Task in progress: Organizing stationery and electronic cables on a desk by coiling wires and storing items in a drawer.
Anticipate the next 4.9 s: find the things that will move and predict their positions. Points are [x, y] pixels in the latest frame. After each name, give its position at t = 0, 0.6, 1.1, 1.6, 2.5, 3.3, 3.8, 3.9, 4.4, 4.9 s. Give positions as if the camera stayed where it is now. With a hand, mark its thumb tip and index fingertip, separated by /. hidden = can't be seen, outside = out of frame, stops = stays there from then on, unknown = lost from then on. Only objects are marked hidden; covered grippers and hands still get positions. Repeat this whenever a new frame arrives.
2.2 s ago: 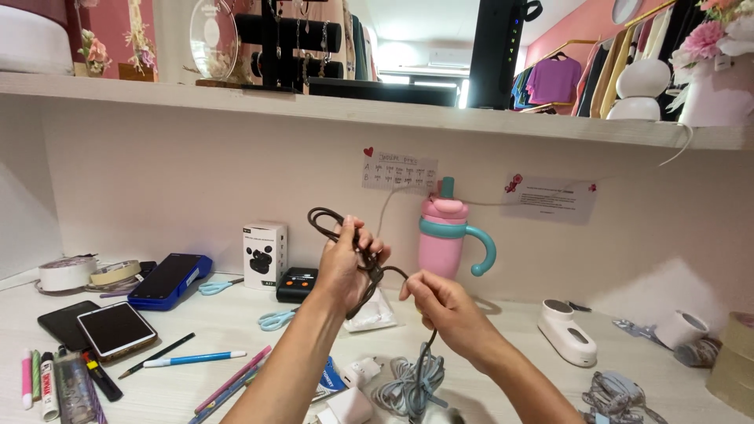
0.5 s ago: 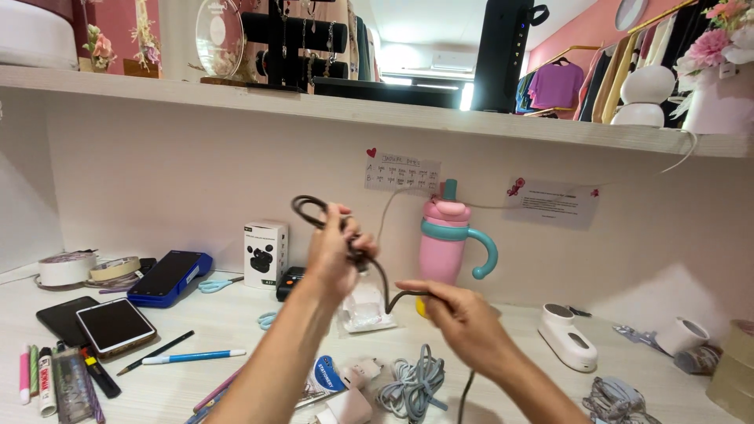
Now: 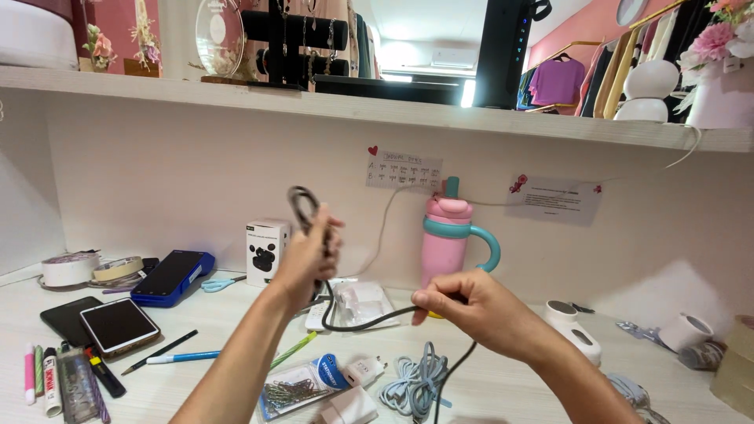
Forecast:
dark brown USB cable: [316, 241] [414, 282] [406, 261] [405, 260] [303, 221] [383, 240] [404, 266] [404, 269] stops
left hand: [318, 208]/[335, 226] [436, 284]/[427, 322] [433, 266]/[414, 290] [429, 270]/[415, 298] [288, 200]/[313, 210] [400, 234]/[399, 265] [410, 232]/[413, 285] [408, 236]/[414, 286] [433, 277]/[435, 307] [435, 300]/[432, 309]
right hand: [418, 297]/[420, 325] [463, 224]/[444, 243] [449, 237]/[424, 239] [423, 251]/[417, 247] [367, 246]/[350, 218] [397, 301]/[411, 317] [428, 228]/[431, 255] [430, 227]/[430, 251] [422, 232]/[418, 252] [419, 238]/[410, 249]

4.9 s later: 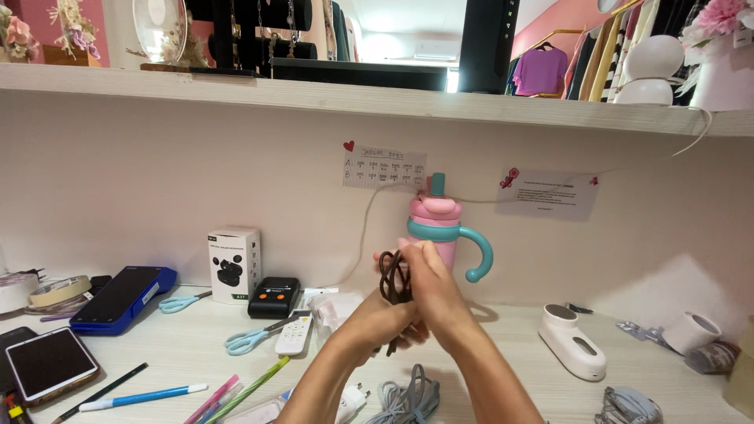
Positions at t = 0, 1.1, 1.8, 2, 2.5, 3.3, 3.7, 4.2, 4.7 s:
dark brown USB cable: [395, 283] [460, 384] [455, 399] [450, 397] [445, 411] [452, 421] [452, 421] hidden hidden
left hand: [428, 311]/[425, 321] [440, 418]/[429, 403] outside/[448, 423] outside outside [401, 337]/[398, 329] [347, 353]/[350, 338] [237, 372]/[246, 346] [67, 372]/[70, 362]
right hand: [407, 241]/[397, 253] [434, 372]/[453, 388] [449, 375]/[453, 376] [452, 373]/[454, 377] [451, 359]/[455, 369] [456, 314]/[451, 310] [435, 313]/[425, 313] [349, 335]/[344, 327] [211, 368]/[206, 367]

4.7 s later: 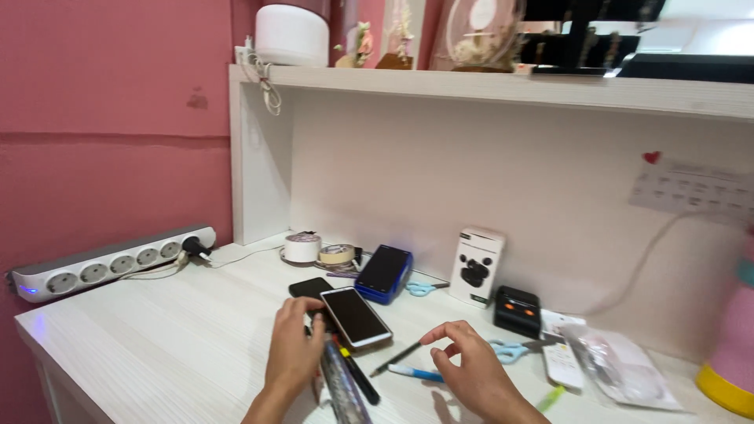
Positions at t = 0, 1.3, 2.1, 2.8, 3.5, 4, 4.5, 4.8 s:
beige masking tape roll: [337, 254] [338, 260] [281, 295] [246, 288] [226, 299] stops
wide white tape roll: [303, 247] [303, 247] [321, 251] [289, 268] [274, 272] stops
bundle of white and black cables with charger: hidden [344, 254] [344, 254] [344, 254] [355, 270] [362, 275] [358, 246] [337, 253]
left hand: [322, 318]/[323, 310] [285, 292]/[290, 282] [272, 298]/[259, 290] [253, 288]/[235, 284] [295, 284]/[292, 270] [293, 290]/[292, 274] [291, 288]/[293, 274] [288, 284]/[290, 272]
right hand: [433, 354]/[426, 350] [353, 271]/[351, 269] [340, 276]/[337, 248] [304, 279]/[292, 266] [375, 287]/[367, 270] [380, 289]/[383, 289] [357, 261]/[371, 257] [341, 268]/[345, 267]

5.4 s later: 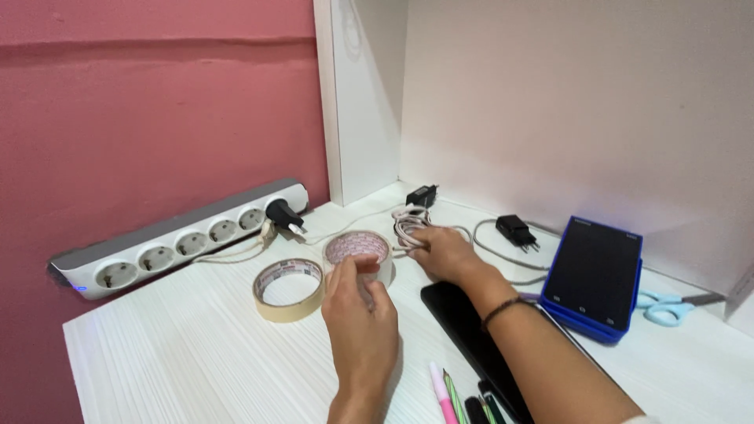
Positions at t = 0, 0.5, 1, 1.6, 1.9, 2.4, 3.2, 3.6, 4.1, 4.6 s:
bundle of white and black cables with charger: [411, 226] [423, 234] [495, 147] outside hidden hidden hidden hidden hidden outside
grey braided cable: [495, 251] [495, 251] [528, 244] hidden hidden hidden outside hidden outside outside
left hand: [371, 280]/[373, 266] [373, 278]/[378, 261] [386, 285]/[388, 262] [510, 323]/[491, 275] [633, 305]/[558, 232] [500, 235]/[504, 236] [499, 217]/[512, 235] outside outside outside
right hand: [412, 253]/[409, 242] [434, 254]/[433, 253] [493, 154]/[482, 167] outside unknown

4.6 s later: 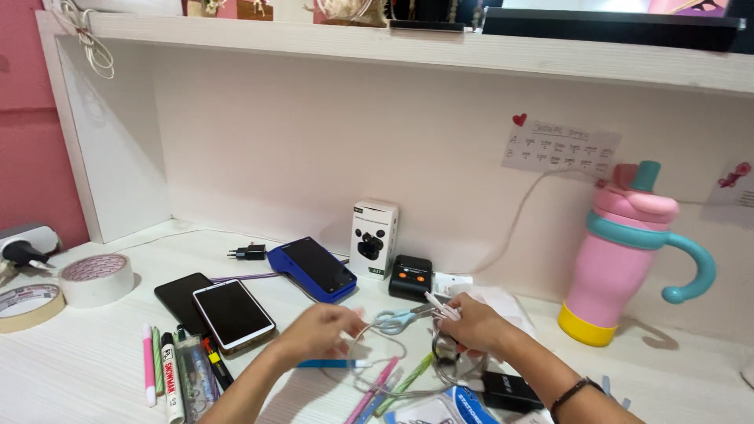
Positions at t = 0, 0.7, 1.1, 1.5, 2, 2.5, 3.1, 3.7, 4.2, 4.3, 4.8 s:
grey braided cable: [389, 351] [401, 299] [401, 299] [401, 299] [401, 299] [401, 299] [401, 299] [401, 299] [462, 182] [495, 177] [581, 231]
black power adapter: [250, 252] [250, 252] [265, 247] [262, 243] [258, 247] [255, 233] [251, 216] [282, 226] [353, 245] [378, 256] outside
blue payment terminal: [312, 269] [312, 269] [326, 266] [318, 262] [335, 255] [330, 250] [323, 244] [314, 248] stops
left hand: [364, 319]/[366, 340] [258, 268]/[259, 258] [277, 261]/[274, 235] [273, 257]/[275, 251] [257, 260]/[257, 245] [254, 257]/[258, 259] [255, 222]/[262, 213] [294, 234]/[302, 223] [349, 233]/[357, 231] [381, 243]/[383, 240] outside
right hand: [438, 324]/[447, 311] [303, 308]/[302, 294] [299, 276]/[298, 260] [303, 283]/[330, 240] [313, 266]/[341, 237] [311, 260]/[326, 234] [307, 277]/[310, 280] [349, 308]/[353, 298] [469, 185]/[473, 184] [504, 181]/[504, 178] [599, 226]/[585, 223]

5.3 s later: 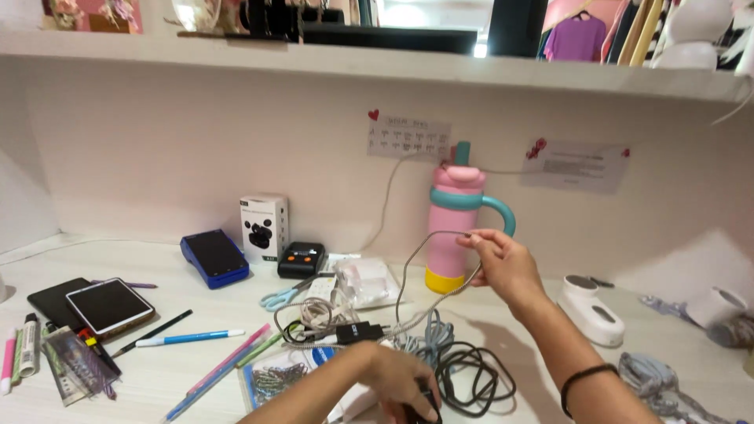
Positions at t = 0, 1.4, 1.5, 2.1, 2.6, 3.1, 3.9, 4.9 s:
grey braided cable: [454, 234] [430, 175] [430, 184] [440, 206] [404, 242] [402, 240] [406, 210] [449, 235]
black power adapter: [421, 408] [437, 381] hidden hidden hidden hidden hidden hidden
left hand: [433, 421]/[436, 411] [378, 211]/[379, 240] [376, 204]/[377, 233] [457, 207]/[444, 220] [412, 208]/[412, 233] [401, 187]/[416, 230] [417, 211]/[424, 231] [447, 236]/[457, 252]
right hand: [474, 240]/[466, 239] [493, 190]/[482, 196] [504, 197]/[493, 204] [453, 251]/[449, 266] [427, 291]/[439, 308] [417, 271]/[419, 298] [422, 269]/[426, 284] [478, 217]/[450, 213]

